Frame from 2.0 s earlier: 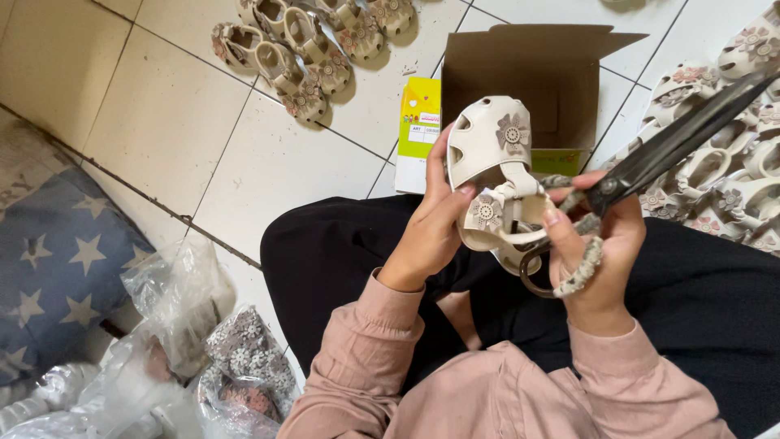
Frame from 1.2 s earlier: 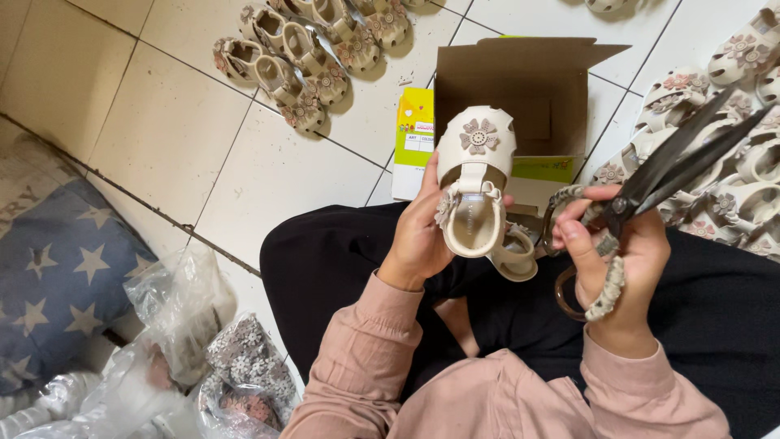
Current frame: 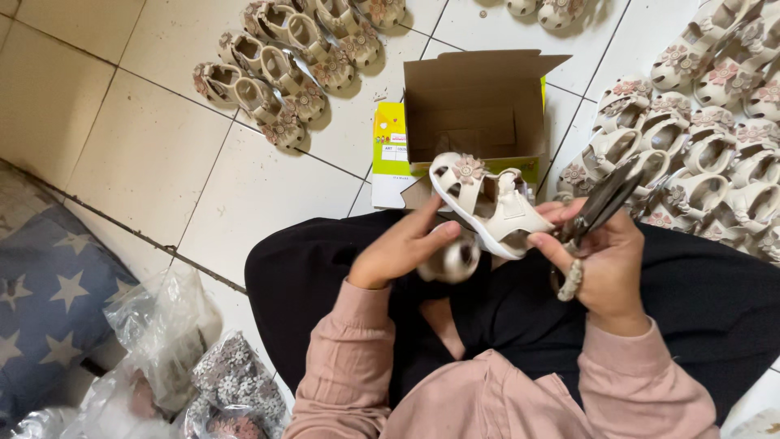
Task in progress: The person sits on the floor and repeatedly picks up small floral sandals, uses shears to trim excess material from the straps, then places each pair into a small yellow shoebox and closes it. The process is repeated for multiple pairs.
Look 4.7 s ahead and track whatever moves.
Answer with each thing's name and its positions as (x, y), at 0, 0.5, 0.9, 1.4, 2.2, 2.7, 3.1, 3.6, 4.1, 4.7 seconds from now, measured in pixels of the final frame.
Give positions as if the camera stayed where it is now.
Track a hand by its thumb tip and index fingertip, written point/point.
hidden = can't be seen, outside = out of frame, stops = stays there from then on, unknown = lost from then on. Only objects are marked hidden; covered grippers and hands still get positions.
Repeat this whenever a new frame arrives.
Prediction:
large metal shears with wrapped handles: (583, 224) (557, 221) (543, 231) (544, 230) (537, 229) (538, 228) (559, 214) (519, 217) stops
cream floral sandal: (448, 256) hidden hidden hidden (430, 226) stops
cream floral sandal: (487, 207) (444, 184) (434, 191) (430, 186) (423, 180) (423, 178) (391, 176) (403, 170) (412, 176) (544, 113)
left hand: (457, 229)/(454, 189) (443, 215)/(429, 149) (437, 219)/(429, 153) (432, 210)/(420, 148) (427, 203)/(414, 144) (429, 206)/(410, 143) (360, 176)/(421, 135) (373, 170)/(438, 137) (401, 188)/(445, 141) (416, 128)/(419, 105)
right hand: (537, 242)/(560, 217) (548, 255)/(561, 204) (543, 260)/(543, 214) (542, 257)/(542, 213) (538, 248)/(536, 210) (532, 253)/(534, 210) (548, 230)/(559, 207) (536, 242)/(533, 212) (500, 233)/(508, 223) (601, 147)/(578, 120)

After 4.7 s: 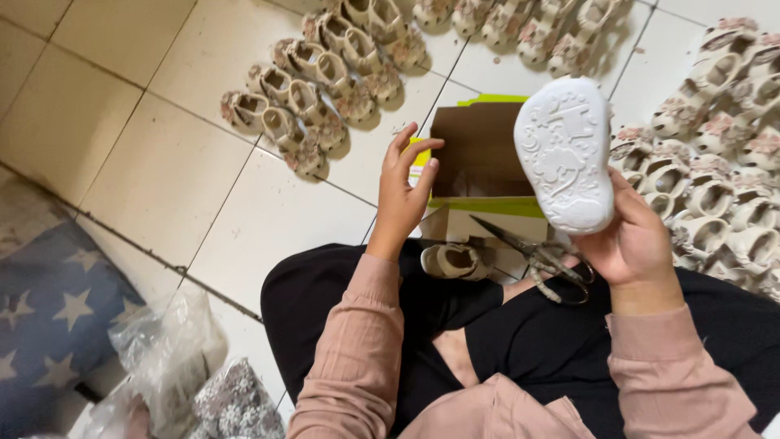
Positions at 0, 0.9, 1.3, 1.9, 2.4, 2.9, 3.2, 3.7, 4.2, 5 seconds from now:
cream floral sandal: (457, 261) (457, 261) (457, 261) (476, 261) (577, 184) (497, 176) (494, 183) (493, 189) (491, 189) (486, 192)
cream floral sandal: (564, 155) (478, 168) (478, 170) (496, 161) stops
yellow and green shoebox: (481, 159) (493, 171) (493, 172) (496, 169) (496, 169) (492, 168) (494, 170) (495, 169) (494, 171) (491, 174)
left hand: (437, 162)/(440, 141) (458, 202)/(455, 137) (454, 195)/(452, 138) (465, 270)/(464, 229) (492, 227)/(473, 184) (447, 203)/(443, 132) (444, 204)/(443, 133) (444, 201)/(444, 132) (443, 186)/(442, 136) (437, 191)/(430, 148)
right hand: (613, 188)/(590, 162) (505, 181)/(503, 172) (505, 177)/(512, 166) (475, 269)/(479, 248) (549, 217)/(543, 169) (508, 209)/(501, 158) (505, 217)/(496, 170) (510, 219)/(496, 178) (517, 210)/(493, 177) (553, 177)/(549, 156)

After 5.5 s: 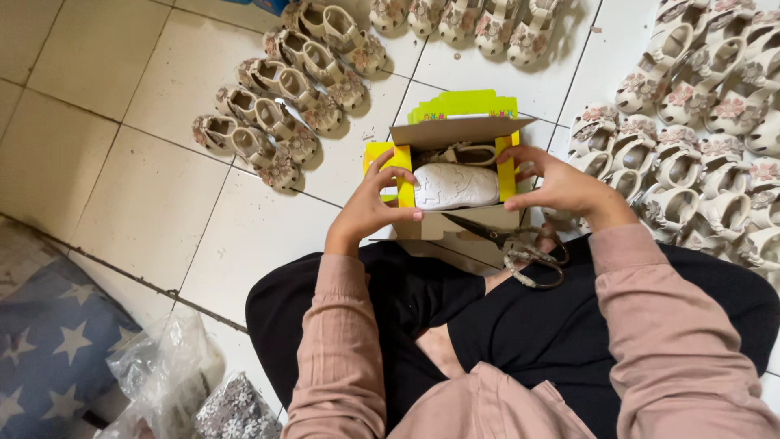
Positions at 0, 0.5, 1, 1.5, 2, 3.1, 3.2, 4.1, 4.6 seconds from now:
yellow and green shoebox: (456, 171) (454, 175) (451, 167) (449, 169) (710, 204) outside outside stops
left hand: (415, 206)/(408, 188) (412, 206)/(411, 171) (449, 209)/(434, 159) (438, 212)/(438, 161) (595, 274)/(606, 217) (475, 207)/(469, 174) (476, 208)/(472, 177) (465, 214)/(475, 192) (471, 209)/(484, 192)
right hand: (504, 201)/(500, 158) (488, 213)/(483, 157) (466, 211)/(458, 155) (458, 212)/(439, 159) (633, 261)/(675, 208) outside outside outside outside

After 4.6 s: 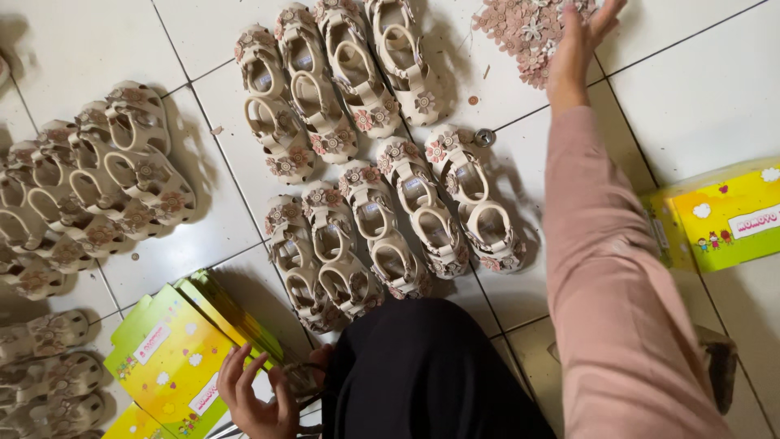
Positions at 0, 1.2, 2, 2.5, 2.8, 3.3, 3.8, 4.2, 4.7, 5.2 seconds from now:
yellow and green shoebox: (721, 219) (646, 69) (606, 88) stops
yellow and green shoebox: (177, 363) (177, 363) (177, 363) (222, 344) (162, 371) (115, 373) outside (178, 427) (222, 377) (211, 399)
pile of pink flower cutouts: (534, 30) (527, 2) stops
left hand: (273, 370)/(262, 357) (254, 392)/(238, 382) (194, 434)/(160, 423) (203, 413)/(180, 407) (218, 437)/outside (227, 432)/(180, 406) outside (201, 403)/(118, 411) (199, 397)/(156, 391) (201, 406)/(152, 406)
right hand: outside (582, 105)/(638, 51) (290, 330)/(277, 295) (305, 290)/(300, 272) (278, 305)/(271, 278) (257, 371)/(247, 334) (118, 412)/(94, 418) (147, 349)/(115, 336) (233, 316)/(230, 270) (243, 349)/(235, 299)

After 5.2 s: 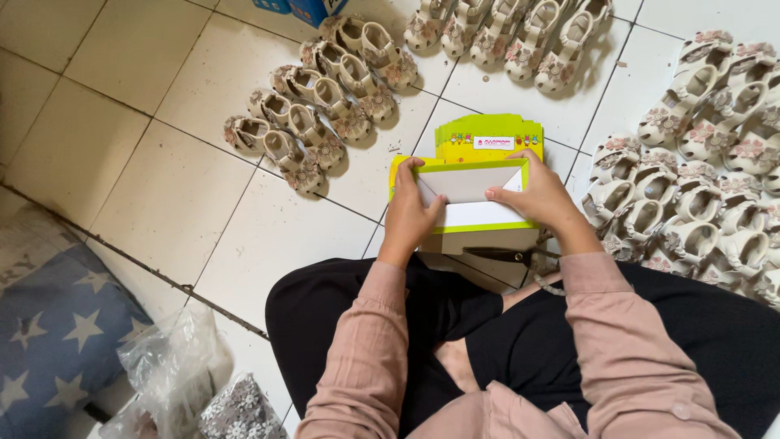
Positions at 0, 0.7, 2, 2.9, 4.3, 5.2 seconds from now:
yellow and green shoebox: (473, 199) (491, 169) (464, 174) (444, 187) (446, 183) (460, 170)
cream floral sandal: (674, 107) (674, 107) (674, 107) (674, 107) (667, 77) (672, 78)
cream floral sandal: (715, 119) (715, 119) (715, 119) (718, 113) (737, 90) (719, 85)
left hand: (443, 197)/(418, 165) (478, 207)/(441, 128) (402, 182)/(394, 168) (375, 195)/(368, 180) (379, 192)/(372, 176) (391, 169)/(391, 156)
right hand: (490, 195)/(509, 164) (513, 190)/(520, 181) (697, 157)/(696, 167) (683, 120)/(671, 111) (744, 101)/(770, 95) (669, 115)/(682, 115)

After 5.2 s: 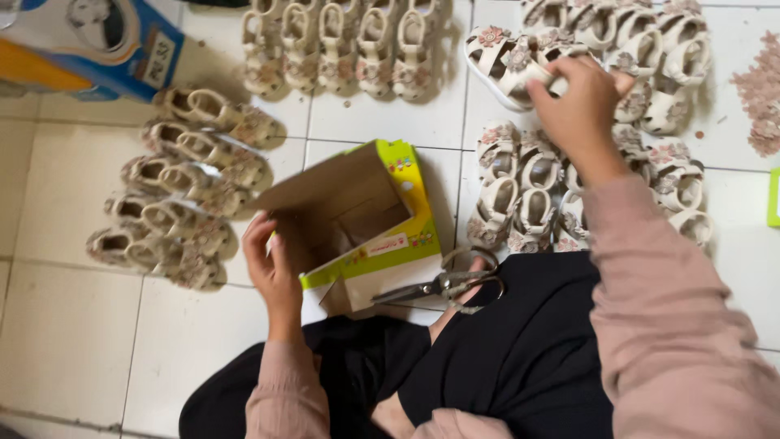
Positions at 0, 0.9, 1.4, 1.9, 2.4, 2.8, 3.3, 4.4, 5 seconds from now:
large metal shears with wrapped handles: (441, 285) (441, 285) (453, 264) (465, 275) (426, 318) (407, 274) (414, 275) (426, 346) (427, 339)
cream floral sandal: (506, 67) (328, 308) (314, 300) (292, 309) (281, 323) (353, 301) (357, 298) (300, 322) (294, 333)
cream floral sandal: (558, 55) (355, 303) (344, 313) stops
left hand: (276, 237)/(272, 223) (298, 301)/(327, 268) (280, 287)/(332, 249) (261, 295)/(317, 252) (292, 328)/(285, 261) (388, 316)/(357, 298) (376, 316)/(361, 296) (307, 310)/(322, 291) (310, 313)/(324, 292)
right hand: (532, 89)/(544, 84) (422, 259)/(407, 261) (484, 265)/(471, 250) (495, 288)/(469, 259) (425, 347)/(421, 295) (399, 293)/(406, 252) (404, 293)/(414, 251) (480, 322)/(442, 362) (476, 315)/(445, 354)

